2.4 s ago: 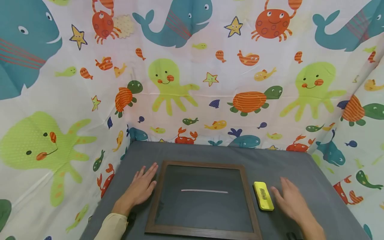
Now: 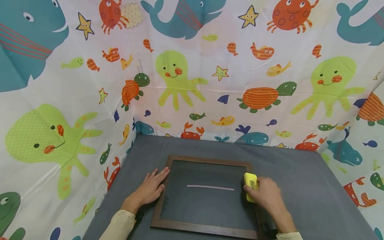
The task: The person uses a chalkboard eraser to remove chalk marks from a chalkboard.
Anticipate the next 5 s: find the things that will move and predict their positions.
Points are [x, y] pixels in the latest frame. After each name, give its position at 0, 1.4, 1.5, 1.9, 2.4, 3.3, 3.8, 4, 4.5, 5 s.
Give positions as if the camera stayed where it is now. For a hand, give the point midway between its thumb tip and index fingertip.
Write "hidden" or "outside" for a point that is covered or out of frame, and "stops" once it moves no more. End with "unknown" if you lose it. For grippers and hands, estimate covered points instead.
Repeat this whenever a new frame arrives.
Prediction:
yellow chalkboard eraser: [251, 187] [243, 189] [243, 189] [243, 189] [239, 189] [232, 188] [226, 189] [222, 188] [214, 187] [207, 186]
right hand: [251, 185] [244, 189] [244, 189] [243, 189] [240, 189] [232, 188] [226, 188] [223, 188] [214, 186] [207, 185]

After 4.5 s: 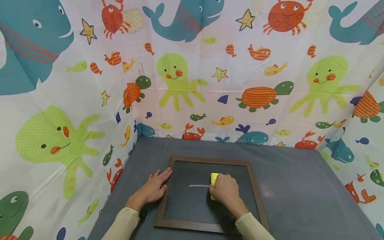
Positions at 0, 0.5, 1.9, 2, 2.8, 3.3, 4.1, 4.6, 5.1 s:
yellow chalkboard eraser: [215, 185] [209, 184] [188, 182] [187, 182] [184, 182] [184, 183] [188, 183] [193, 183] [199, 184]
right hand: [216, 184] [209, 183] [188, 179] [187, 179] [184, 179] [184, 179] [188, 179] [193, 180] [198, 181]

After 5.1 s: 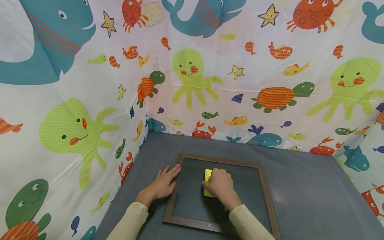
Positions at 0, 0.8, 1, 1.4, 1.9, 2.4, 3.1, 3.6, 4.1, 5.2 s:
yellow chalkboard eraser: [209, 183] [221, 184] [224, 184] [229, 185] [236, 186] [245, 189] [252, 192] [253, 194] [254, 196] [246, 196]
right hand: [209, 180] [221, 181] [224, 182] [230, 182] [236, 184] [245, 186] [252, 190] [254, 193] [255, 195] [246, 194]

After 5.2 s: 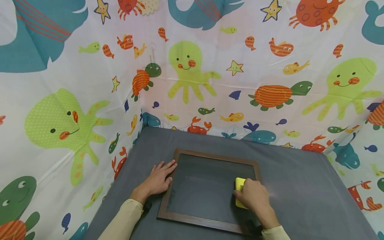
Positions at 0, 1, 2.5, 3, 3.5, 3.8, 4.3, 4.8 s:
yellow chalkboard eraser: [242, 193] [223, 190] [204, 186] [200, 186] [196, 184] [193, 183] [188, 182] [187, 182]
right hand: [241, 191] [222, 188] [204, 183] [200, 183] [196, 182] [193, 181] [187, 180] [187, 179]

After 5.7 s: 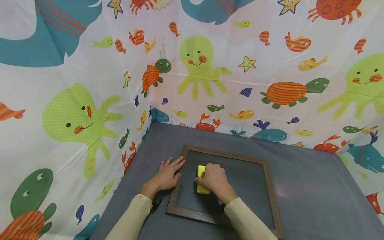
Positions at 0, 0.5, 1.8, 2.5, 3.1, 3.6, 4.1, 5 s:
yellow chalkboard eraser: [203, 179] [213, 181] [238, 185] [252, 188] [260, 191] [261, 192] [260, 190] [253, 188]
right hand: [202, 176] [212, 177] [238, 183] [251, 187] [259, 190] [261, 189] [260, 188] [253, 185]

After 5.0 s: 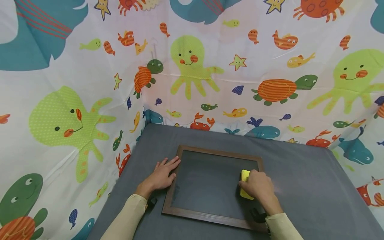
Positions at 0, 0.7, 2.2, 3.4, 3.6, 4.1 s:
yellow chalkboard eraser: [247, 185] [239, 183] [226, 180] [211, 176] [209, 176] [203, 175]
right hand: [247, 182] [239, 180] [225, 176] [210, 175] [208, 174] [202, 173]

